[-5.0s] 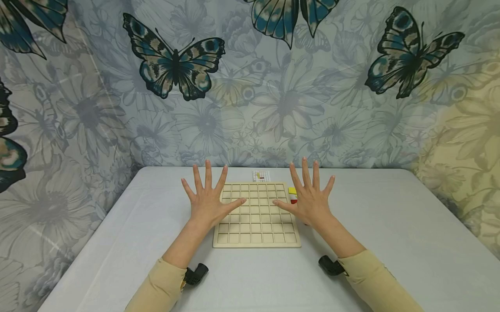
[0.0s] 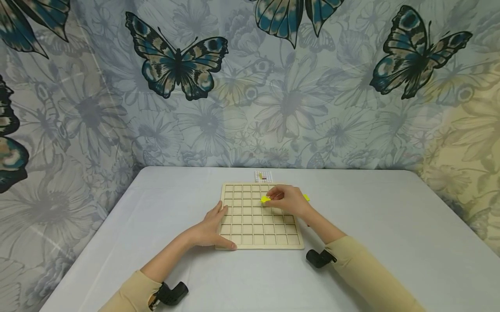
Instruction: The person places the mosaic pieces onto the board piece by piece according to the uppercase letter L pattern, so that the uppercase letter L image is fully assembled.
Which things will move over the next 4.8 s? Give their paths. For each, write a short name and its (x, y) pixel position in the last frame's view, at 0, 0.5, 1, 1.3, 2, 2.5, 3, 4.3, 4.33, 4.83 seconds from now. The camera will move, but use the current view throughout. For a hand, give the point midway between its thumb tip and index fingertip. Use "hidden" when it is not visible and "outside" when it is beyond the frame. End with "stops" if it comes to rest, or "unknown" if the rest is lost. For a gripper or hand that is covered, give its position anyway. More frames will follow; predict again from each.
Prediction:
yellow square tile: (265, 199) (254, 198) (246, 194) stops
right hand: (273, 201) (261, 200) (254, 196) (254, 196) (254, 196) (254, 196) (259, 191) (301, 188) (301, 188) (304, 191)

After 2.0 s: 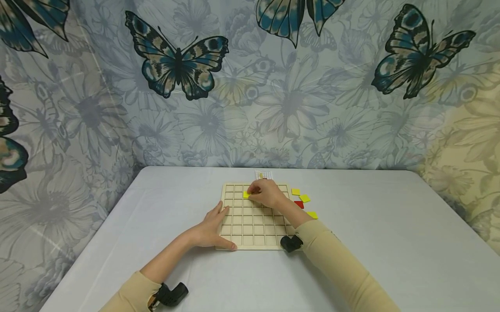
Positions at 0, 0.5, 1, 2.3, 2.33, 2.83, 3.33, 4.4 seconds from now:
right hand: (254, 197) (255, 196) (259, 191) (301, 188) (302, 188) (305, 191) (305, 192) (300, 191)

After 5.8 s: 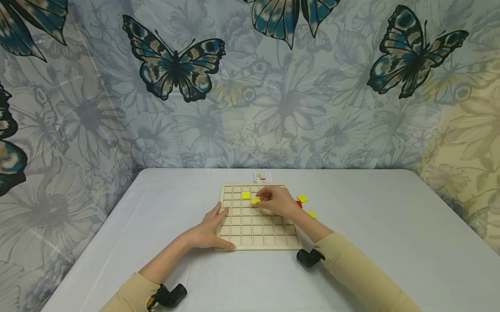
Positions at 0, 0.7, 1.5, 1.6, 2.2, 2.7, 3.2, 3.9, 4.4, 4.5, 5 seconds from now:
yellow square tile: (256, 200) (247, 202) stops
right hand: (262, 203) (254, 204) (253, 205) (253, 205) (254, 203) (268, 195) (287, 191) (309, 196) stops

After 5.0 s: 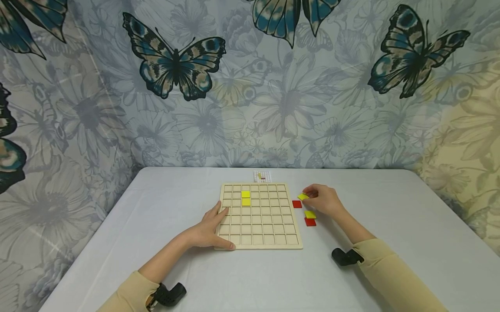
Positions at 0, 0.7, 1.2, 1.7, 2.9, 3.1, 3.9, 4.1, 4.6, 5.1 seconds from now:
yellow square tile: (303, 197) (293, 196) (279, 202) (266, 208) (250, 210) (248, 211) stops
right hand: (311, 198) (300, 197) (286, 202) (273, 209) (257, 213) (255, 213) (254, 212) (253, 211) (263, 211) (283, 211)

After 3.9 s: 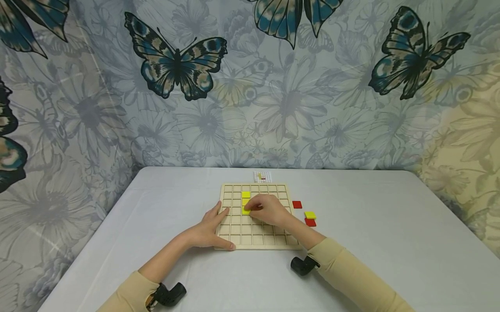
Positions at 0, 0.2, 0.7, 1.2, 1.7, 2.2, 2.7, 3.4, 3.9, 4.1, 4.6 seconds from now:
yellow square tile: (310, 215) (310, 215) (310, 215) (310, 215) (309, 214) (309, 214) (309, 214) (302, 216) (288, 217) (284, 218) (271, 219)
right hand: (254, 212) (254, 212) (263, 211) (284, 211) (306, 210) (316, 214) (316, 216) (309, 216) (296, 218) (292, 219) (279, 221)

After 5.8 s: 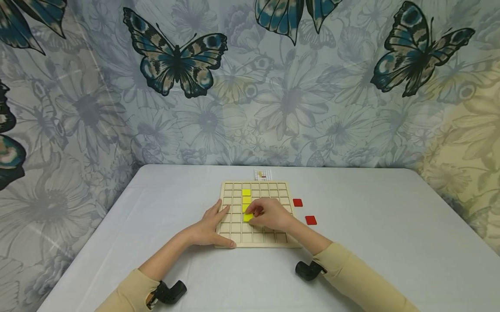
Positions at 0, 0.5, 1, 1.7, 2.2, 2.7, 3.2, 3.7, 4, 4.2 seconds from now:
right hand: (254, 219) (253, 220) (256, 217) (282, 208) (299, 203) (304, 204) stops

